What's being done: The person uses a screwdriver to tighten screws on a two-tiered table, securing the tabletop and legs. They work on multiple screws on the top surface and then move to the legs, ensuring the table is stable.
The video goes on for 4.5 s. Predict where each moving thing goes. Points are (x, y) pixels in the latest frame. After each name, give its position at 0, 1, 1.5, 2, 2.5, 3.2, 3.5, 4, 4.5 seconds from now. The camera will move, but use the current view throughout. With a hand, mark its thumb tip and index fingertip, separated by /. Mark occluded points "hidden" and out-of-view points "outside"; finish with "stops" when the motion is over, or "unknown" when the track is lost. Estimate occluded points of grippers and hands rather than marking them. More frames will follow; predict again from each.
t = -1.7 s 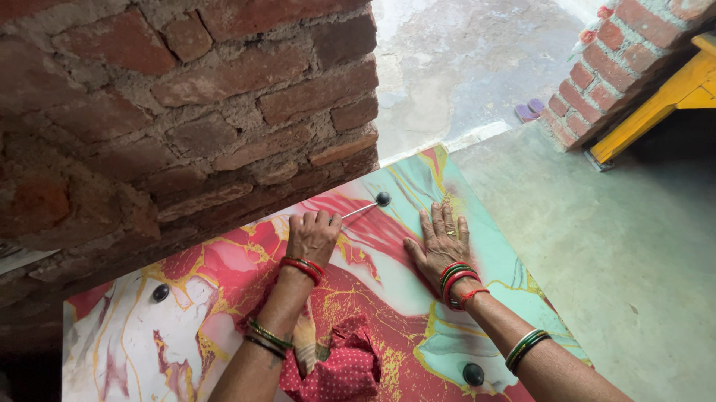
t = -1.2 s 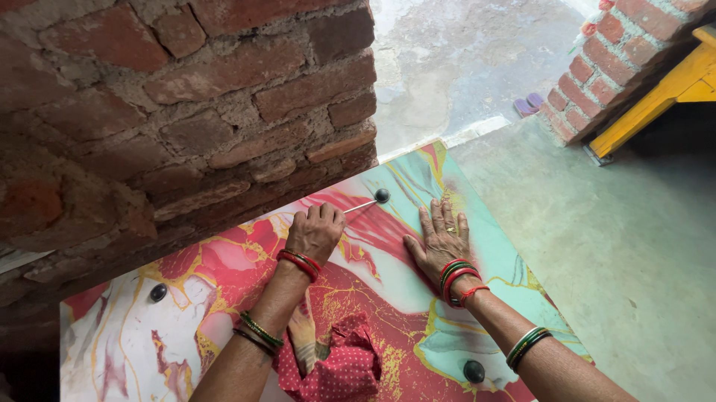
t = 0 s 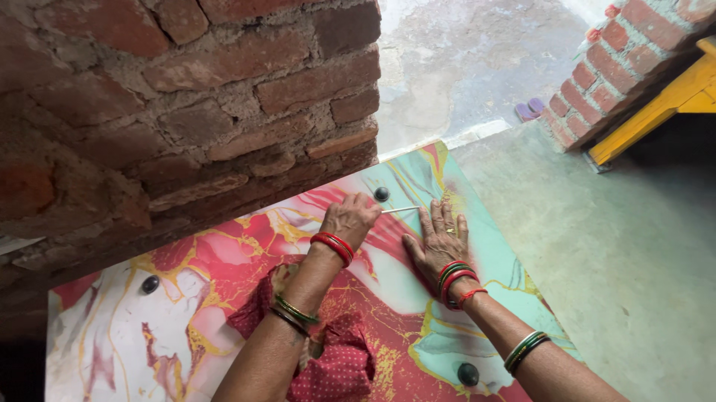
black-handled screwdriver: (386, 211) (419, 202) (422, 205) (426, 198) (422, 207) (415, 215) (424, 204) (411, 197) (409, 200)
left hand: (364, 213)/(369, 210) (403, 236)/(367, 201) stops
right hand: (407, 237)/(426, 206) (435, 219)/(433, 204) (443, 219)/(437, 208) (438, 217)/(450, 200) (438, 218)/(441, 206) (425, 227)/(432, 219) (430, 210)/(439, 205) (417, 202)/(425, 195) (418, 210)/(426, 196)

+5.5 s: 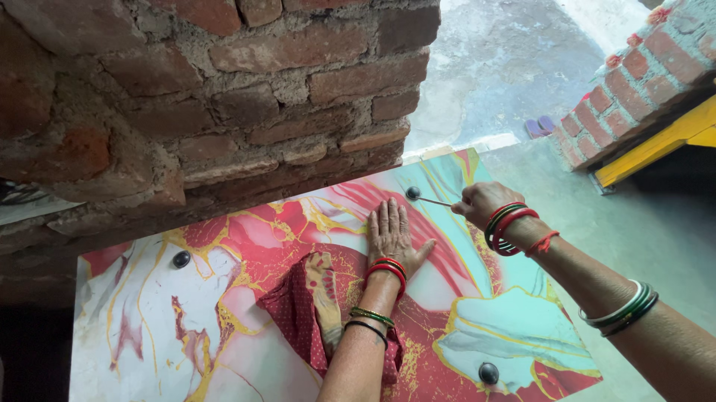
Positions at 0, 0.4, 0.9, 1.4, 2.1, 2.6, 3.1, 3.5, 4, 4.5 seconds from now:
black-handled screwdriver: (449, 205) (433, 204) (454, 196) (442, 202) (450, 211) (443, 202) (447, 214) (448, 213) (472, 237) (407, 261)
left hand: (433, 239)/(397, 202) (436, 240)/(399, 203) (435, 240)/(404, 203) (436, 239)/(404, 202) (434, 242)/(403, 203) (436, 240)/(402, 201) (437, 242)/(402, 203) (437, 241)/(402, 203) (422, 258)/(398, 217) (357, 275)/(329, 240)
right hand: (454, 209)/(466, 210) (439, 214)/(446, 205) (458, 204)/(469, 199) (459, 210)/(456, 210) (453, 221)/(465, 218) (446, 210)/(458, 207) (451, 223)/(460, 217) (451, 222)/(460, 219) (483, 245)/(490, 242) (420, 278)/(424, 266)

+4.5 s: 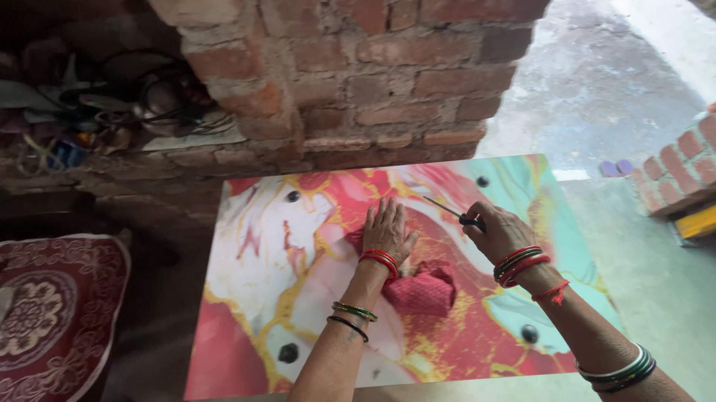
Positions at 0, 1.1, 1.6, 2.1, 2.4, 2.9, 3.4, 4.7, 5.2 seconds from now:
black-handled screwdriver: (460, 216) (298, 208) (294, 206) (299, 202) (303, 193) (292, 179) (287, 174) (283, 164) (287, 166)
left hand: (415, 232)/(399, 202) (303, 224)/(277, 199) stops
right hand: (468, 229)/(472, 223) (304, 216)/(306, 210) (300, 215)/(302, 209) (306, 207)/(310, 205) (312, 201)/(312, 194) (298, 178)/(298, 174) (292, 169)/(295, 167) (286, 165)/(287, 156) (288, 166)/(294, 157)

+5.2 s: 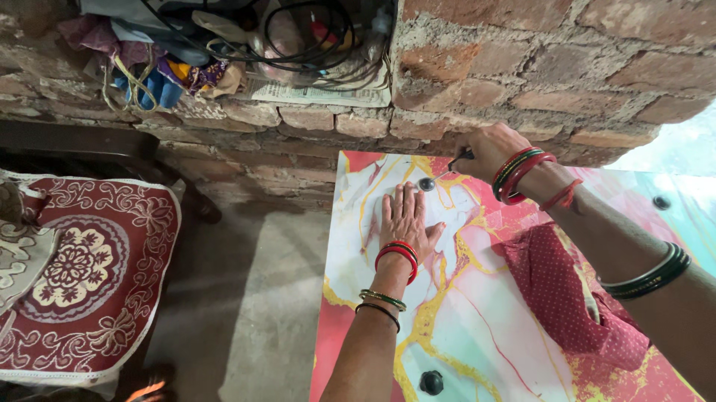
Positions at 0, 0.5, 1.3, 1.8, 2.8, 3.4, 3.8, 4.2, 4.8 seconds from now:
black-handled screwdriver: (451, 166) (456, 165) (448, 185) (452, 177) (455, 201) (460, 197) (451, 204) (447, 210) (472, 343)
left hand: (442, 225)/(416, 188) (440, 225)/(415, 188) (441, 229)/(414, 192) (439, 228)/(413, 191) (439, 235)/(414, 198) (439, 235)/(415, 198) (433, 233)/(411, 194) (422, 245)/(409, 201) (425, 288)/(425, 240)
right hand: (457, 168)/(461, 157) (459, 154)/(469, 155) (452, 189)/(469, 181) (458, 189)/(469, 169) (466, 207)/(475, 208) (469, 203)/(480, 204) (456, 212)/(469, 218) (443, 224)/(458, 223) (469, 368)/(488, 354)

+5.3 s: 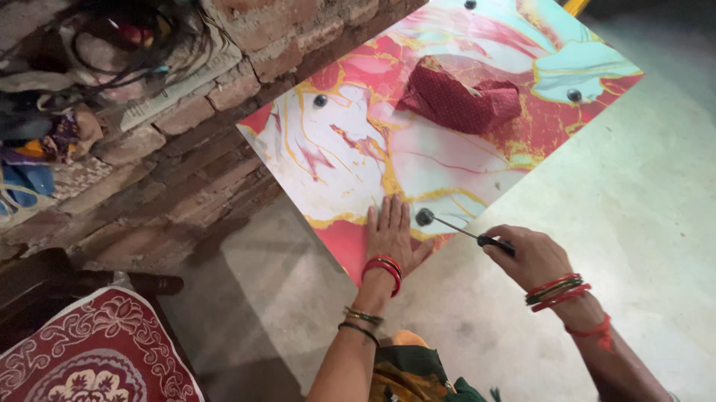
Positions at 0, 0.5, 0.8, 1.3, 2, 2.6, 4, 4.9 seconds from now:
black-handled screwdriver: (477, 238) (460, 244) (451, 241) (436, 238) (437, 235) (456, 233) (454, 226) (449, 217)
right hand: (488, 247)/(487, 237) (469, 254)/(470, 246) (460, 252)/(460, 244) (449, 253)/(447, 245) (452, 247)/(450, 242) (461, 242)/(465, 229) (464, 232)/(466, 229) (459, 219)/(463, 216)

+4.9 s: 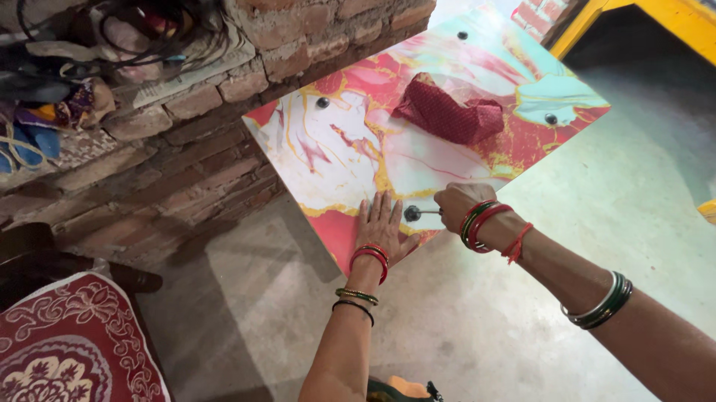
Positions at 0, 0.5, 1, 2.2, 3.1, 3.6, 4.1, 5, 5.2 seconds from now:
black-handled screwdriver: (436, 212) (439, 210) (441, 211) (467, 211) (489, 269) (466, 270) (429, 260) (436, 256) (433, 254)
left hand: (418, 237)/(397, 198) (418, 237)/(396, 198) (420, 238)/(399, 200) (424, 230)/(404, 200) (407, 252)/(391, 229) (410, 295)/(403, 275) (390, 245)/(381, 235) (400, 220)/(379, 216) (404, 226)/(392, 216)
right hand: (446, 214)/(449, 212) (445, 212)/(458, 212) (444, 212)/(462, 212) (471, 216)/(477, 213) (492, 278)/(496, 268) (471, 280)/(473, 271) (434, 268)/(433, 256) stops

